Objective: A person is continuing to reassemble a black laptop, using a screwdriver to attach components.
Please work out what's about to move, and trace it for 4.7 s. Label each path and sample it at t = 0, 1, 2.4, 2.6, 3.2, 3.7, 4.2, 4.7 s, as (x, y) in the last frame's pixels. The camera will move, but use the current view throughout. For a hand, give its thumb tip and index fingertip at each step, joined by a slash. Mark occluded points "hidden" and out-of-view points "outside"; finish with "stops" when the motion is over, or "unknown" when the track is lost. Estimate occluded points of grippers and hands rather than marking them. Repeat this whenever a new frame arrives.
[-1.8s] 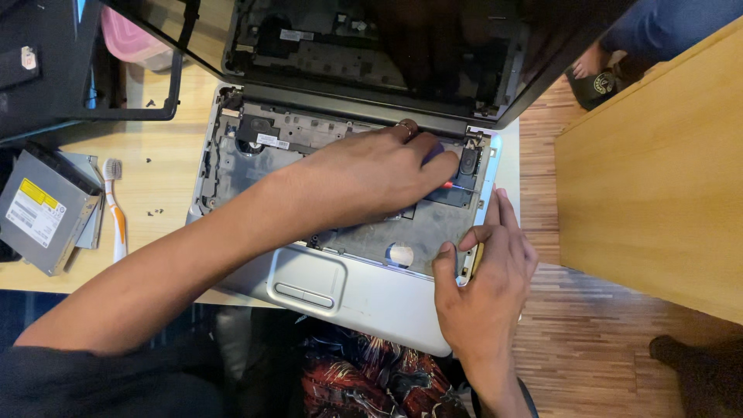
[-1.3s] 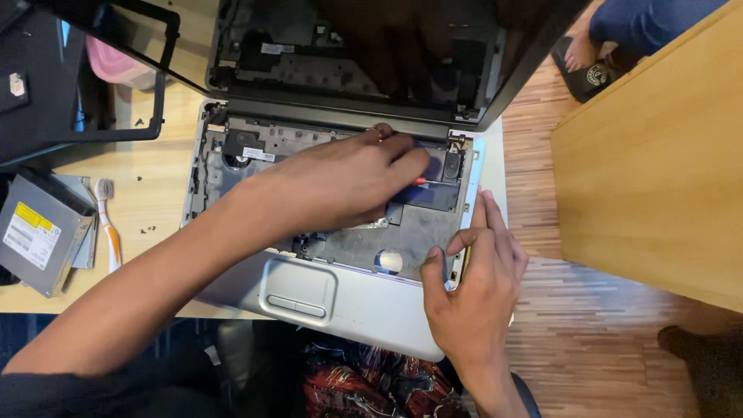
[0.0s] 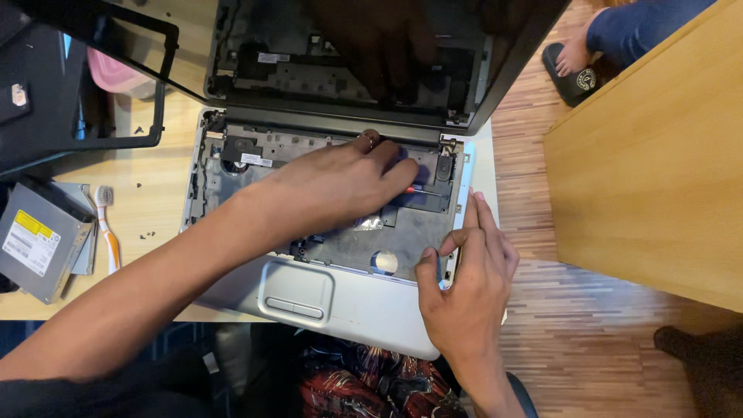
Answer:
red precision screwdriver: (410, 189) (468, 180) (474, 172) (462, 166) (466, 165) (447, 163) (439, 177) (431, 181)
open silver and black laptop: (333, 157) (342, 155) (353, 150) (350, 155) (354, 154) (360, 153) stops
left hand: (372, 192)/(399, 177) (428, 209)/(445, 184) (441, 215)/(452, 184) (440, 214)/(445, 180) (441, 225)/(443, 179) (445, 228)/(438, 173) (447, 222)/(427, 184) (448, 225)/(433, 186)
right hand: (435, 260)/(452, 232) (439, 257)/(474, 207) (439, 258)/(478, 202) (438, 258)/(480, 201) (441, 261)/(481, 203) (442, 259)/(484, 203) (442, 259)/(485, 203) (443, 259)/(479, 206)

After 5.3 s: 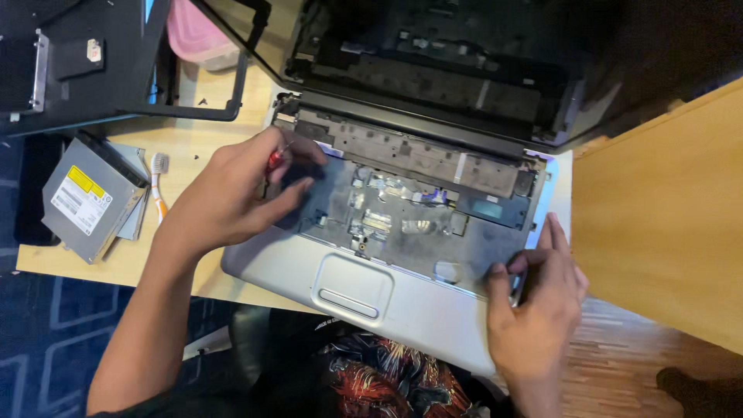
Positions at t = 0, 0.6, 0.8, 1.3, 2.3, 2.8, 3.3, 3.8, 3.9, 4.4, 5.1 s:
red precision screwdriver: (274, 160) (252, 132) (268, 140) (276, 131) (278, 130) (217, 146) (257, 208) (259, 209) (249, 197) (223, 133) hidden
open silver and black laptop: (409, 160) (450, 181) (471, 192) (483, 202) (475, 198) (444, 180) (392, 149) (396, 151) (392, 144) (396, 157) (396, 157)
left hand: (309, 194)/(297, 180) (256, 140)/(253, 141) (266, 142)/(264, 139) (258, 115)/(258, 132) (263, 123)/(265, 130) (214, 149)/(209, 149) (244, 200)/(248, 202) (249, 202)/(249, 205) (239, 196)/(239, 196) (212, 149)/(199, 148) (247, 128)/(259, 133)
right hand: (505, 278)/(519, 275) (522, 257)/(530, 282) (537, 263)/(549, 305) (542, 270)/(551, 264) (541, 266)/(547, 268) unknown

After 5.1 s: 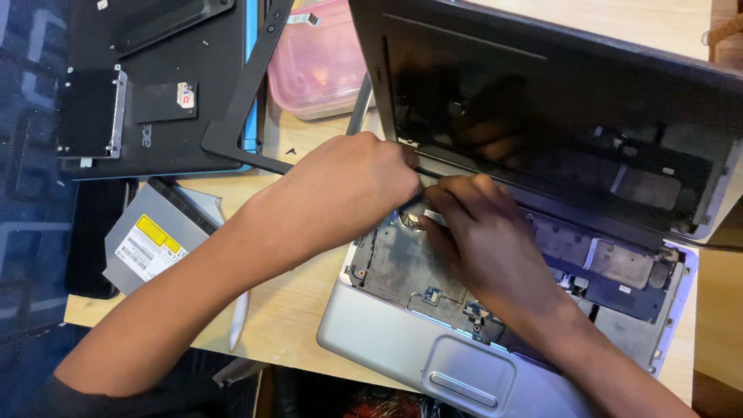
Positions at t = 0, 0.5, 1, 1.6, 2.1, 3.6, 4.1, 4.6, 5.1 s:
left hand: (371, 200)/(383, 206) (394, 213)/(394, 224) (400, 190)/(411, 205) (418, 188)/(430, 181) (425, 204)/(440, 193) (394, 193)/(398, 197) (409, 188)/(413, 184) (410, 197)/(409, 203) (401, 194)/(417, 176)
right hand: (424, 230)/(430, 208) (434, 236)/(437, 215) (426, 231)/(432, 217) (433, 234)/(438, 222) (426, 214)/(431, 217) (414, 209)/(432, 227) (429, 209)/(430, 216) (418, 217)/(434, 210) (446, 221)/(429, 235)

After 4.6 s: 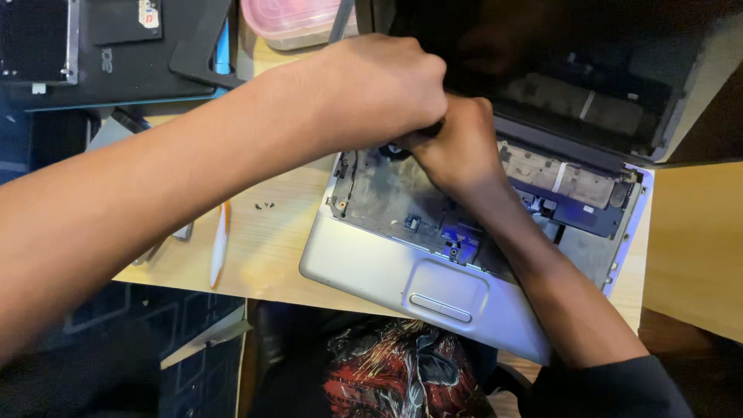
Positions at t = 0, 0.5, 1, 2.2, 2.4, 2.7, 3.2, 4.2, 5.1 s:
left hand: (394, 117)/(393, 123) (384, 118)/(400, 98) (378, 111)/(378, 117) (401, 105)/(400, 92) (381, 119)/(410, 104) (372, 112)/(406, 89) (377, 98)/(399, 76) (345, 100)/(393, 95) (341, 84)/(378, 79)
right hand: (401, 140)/(417, 132) (428, 142)/(413, 154) (405, 129)/(412, 154) (400, 160)/(406, 120) (406, 156)/(409, 121) (404, 152)/(408, 119) (404, 146)/(405, 106) (400, 139)/(403, 109) (397, 145)/(401, 111)

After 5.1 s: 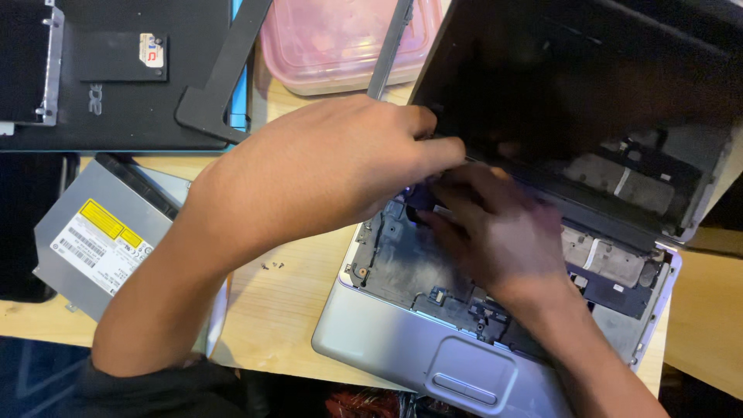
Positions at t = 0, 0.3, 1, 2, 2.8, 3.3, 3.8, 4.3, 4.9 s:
red precision screwdriver: hidden hidden hidden (397, 190) (402, 180) (409, 187) (398, 190) (386, 181) (389, 177)
left hand: (385, 171)/(428, 170) (389, 178)/(423, 170) (368, 197)/(379, 208) (389, 218)/(405, 217) (396, 206)/(402, 219) (396, 216)/(410, 217) (411, 216)/(395, 259) (398, 207)/(413, 230) (397, 211)/(415, 225)
right hand: (429, 220)/(436, 186) (427, 224)/(437, 186) (429, 228)/(442, 187) (429, 235)/(443, 208) (428, 234)/(445, 205) (425, 235)/(442, 208) (430, 235)/(450, 209) (537, 267)/(539, 258) (542, 277)/(550, 277)

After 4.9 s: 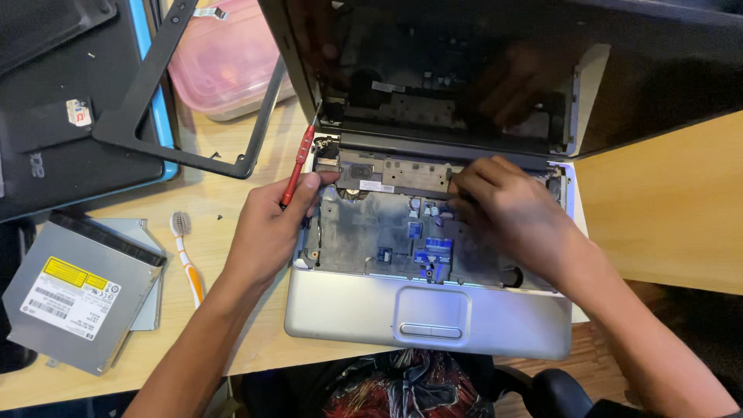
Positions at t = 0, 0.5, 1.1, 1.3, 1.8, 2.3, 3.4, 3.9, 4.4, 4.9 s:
right hand: (458, 210)/(462, 207) (457, 207)/(449, 193) (428, 213)/(431, 200) (424, 206)/(426, 200) (417, 201)/(416, 190) (496, 200)/(476, 183) (487, 205)/(488, 192) (480, 207)/(487, 191) (496, 207)/(490, 193) (482, 248)/(487, 202)

